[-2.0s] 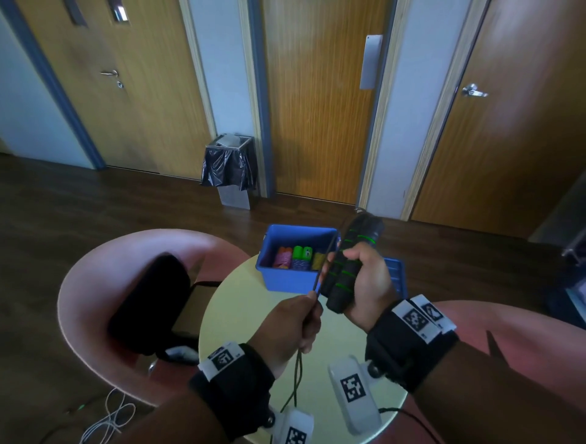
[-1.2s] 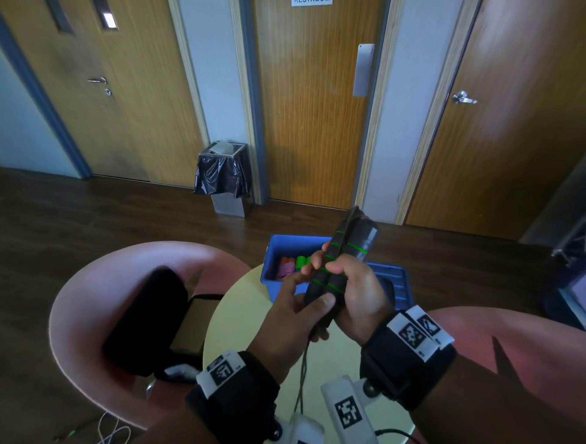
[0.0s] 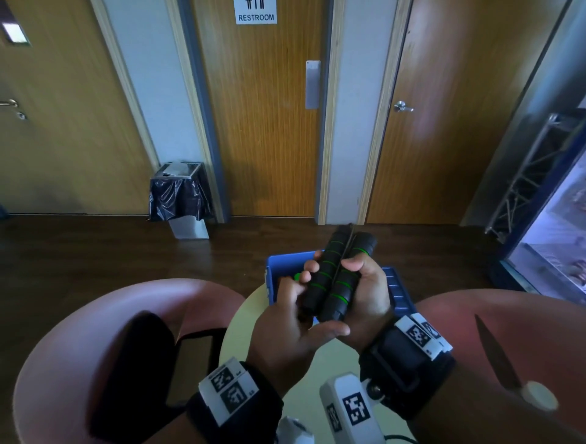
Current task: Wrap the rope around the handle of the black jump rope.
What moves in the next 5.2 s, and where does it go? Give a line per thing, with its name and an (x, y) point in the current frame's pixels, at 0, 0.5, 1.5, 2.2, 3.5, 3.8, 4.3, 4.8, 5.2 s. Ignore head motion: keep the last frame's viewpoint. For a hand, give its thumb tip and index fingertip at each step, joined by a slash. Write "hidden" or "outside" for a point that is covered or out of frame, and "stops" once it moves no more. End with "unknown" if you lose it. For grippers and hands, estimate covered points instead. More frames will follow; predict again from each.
black jump rope with green-striped handles: (337, 274) (420, 265) (423, 327) (427, 340) (463, 323) (464, 321) (469, 325) stops
left hand: (349, 328)/(311, 298) (426, 302)/(388, 263) (430, 352)/(417, 309) (401, 330)/(382, 348) (416, 303)/(424, 328) (436, 306)/(412, 330) (435, 310)/(410, 331) (434, 303)/(433, 290) (438, 300)/(434, 281)
right hand: (339, 260)/(318, 256) (414, 258)/(395, 248) (430, 338)/(411, 317) (440, 336)/(421, 320) (470, 342)/(438, 328) (459, 345)/(435, 326) (469, 342)/(444, 330) (470, 342)/(437, 332) (470, 331)/(437, 329)

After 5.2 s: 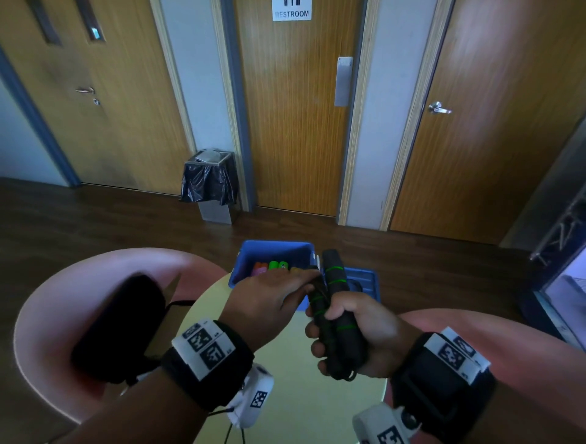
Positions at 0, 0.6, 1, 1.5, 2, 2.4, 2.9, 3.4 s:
black jump rope with green-striped handles: (337, 314) (322, 308) (329, 307) (322, 375) (286, 290) (249, 265) (238, 274) (227, 280)
left hand: (310, 287)/(319, 271) (302, 276)/(315, 260) (305, 269)/(295, 292) (307, 335)/(285, 333) (275, 307)/(272, 313) (231, 265)/(235, 286) (221, 278)/(211, 294) (208, 283)/(204, 295)
right hand: (324, 320)/(309, 316) (303, 324)/(303, 310) (313, 324)/(306, 303) (343, 389)/(330, 366) (299, 300)/(284, 263) (266, 273)/(254, 233) (244, 297)/(246, 270) (227, 301)/(233, 270)

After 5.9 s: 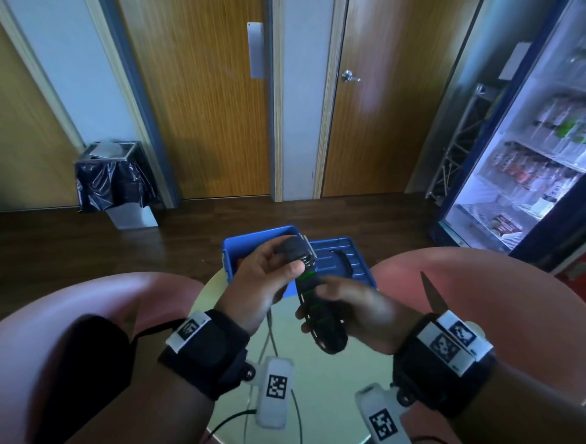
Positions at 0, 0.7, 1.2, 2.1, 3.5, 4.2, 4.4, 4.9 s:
black jump rope with green-striped handles: (315, 295) (323, 311) (312, 299) (320, 307) (440, 274) (370, 322) (369, 323) (389, 322)
left hand: (311, 265)/(305, 243) (302, 283)/(300, 257) (293, 257)/(301, 262) (293, 279)/(290, 264) (432, 254)/(403, 239) (364, 301)/(347, 300) (360, 311)/(352, 309) (366, 309)/(360, 296)
right hand: (306, 294)/(295, 292) (311, 326)/(295, 324) (300, 306)/(285, 300) (319, 330)/(296, 311) (462, 298)/(430, 293) (376, 349)/(378, 321) (379, 352)/(381, 337) (407, 340)/(381, 342)

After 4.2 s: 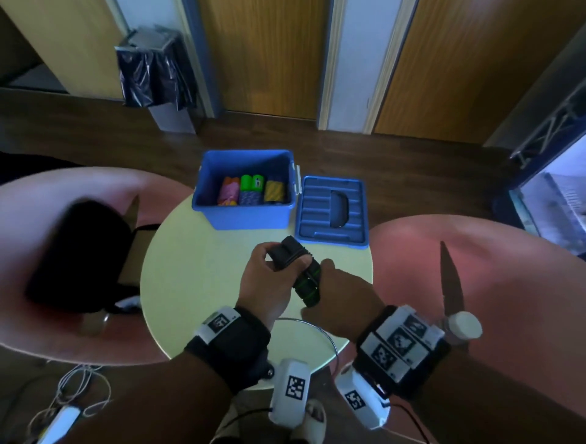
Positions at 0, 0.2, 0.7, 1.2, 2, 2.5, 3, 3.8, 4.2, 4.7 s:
black jump rope with green-striped handles: (305, 279) (303, 281) (302, 287) (290, 264) (299, 242) (300, 225) (220, 213) (86, 160) (131, 174) (125, 159)
left hand: (305, 255)/(287, 247) (296, 264)/(291, 259) (281, 264)/(288, 246) (281, 229)/(267, 219) (280, 221)/(276, 182) (277, 198)/(267, 170) (222, 197)/(192, 163) (36, 133)/(115, 112) (127, 157)/(105, 115) (119, 143)/(110, 80)
right hand: (299, 310)/(318, 281) (299, 315)/(312, 299) (301, 317)/(286, 306) (285, 273)/(289, 264) (296, 284)/(292, 259) (305, 245)/(266, 254) (200, 249)/(218, 228) (44, 165)/(69, 177) (96, 192)/(115, 184) (90, 158)/(89, 167)

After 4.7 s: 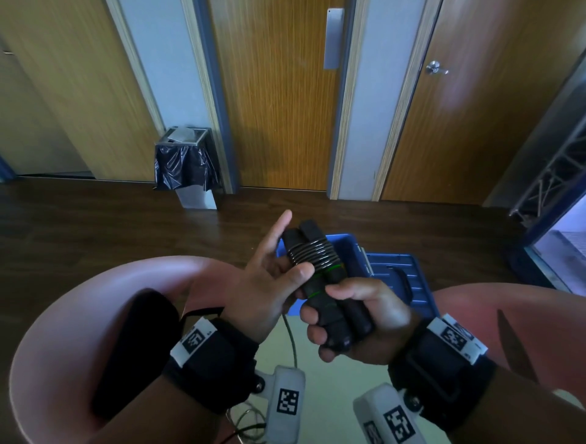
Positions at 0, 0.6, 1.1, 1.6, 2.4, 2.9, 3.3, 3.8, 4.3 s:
black jump rope with green-striped handles: (326, 285) (323, 274) (338, 278) (314, 281) (321, 286) (422, 291) (486, 287) (483, 296) (489, 303)
left hand: (311, 269)/(291, 215) (322, 268)/(305, 231) (329, 270)/(308, 219) (321, 270)/(293, 226) (327, 276)/(295, 243) (408, 287)/(379, 245) (477, 296)/(443, 322) (457, 301)/(451, 333) (466, 301)/(462, 332)
right hand: (320, 292)/(297, 295) (315, 318)/(319, 284) (345, 307)/(314, 302) (296, 321)/(303, 290) (313, 309)/(341, 279) (419, 327)/(423, 318) (481, 314)/(493, 295) (484, 319)/(490, 300) (493, 342)/(481, 326)

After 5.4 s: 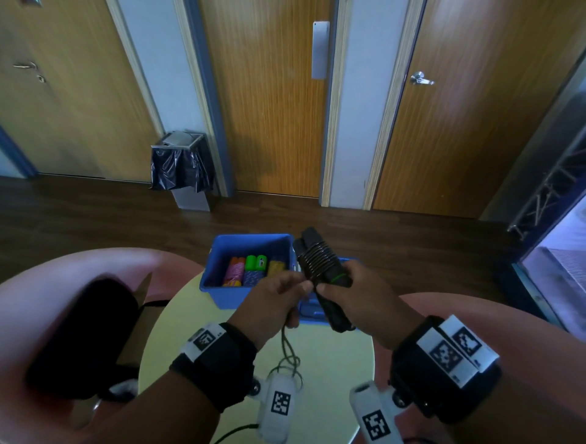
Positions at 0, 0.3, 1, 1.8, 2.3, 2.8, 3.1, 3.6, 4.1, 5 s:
black jump rope with green-striped handles: (326, 278) (325, 277) (321, 268) (251, 252) (181, 245) (183, 268) (189, 301) (178, 321) (155, 314) (200, 292)
left hand: (307, 280)/(312, 290) (301, 276)/(299, 299) (307, 265)/(315, 262) (244, 248)/(249, 233) (174, 232)/(188, 234) (184, 265)/(190, 261) (176, 302)/(190, 297) (164, 319)/(177, 316) (140, 308)/(175, 310) (192, 286)/(207, 279)
right hand: (317, 282)/(327, 275) (313, 280)/(321, 274) (321, 258)/(307, 268) (240, 273)/(241, 273) (175, 264)/(169, 269) (164, 296)/(193, 277) (172, 329)/(196, 312) (158, 346)/(172, 344) (133, 332)/(148, 333) (195, 298)/(180, 311)

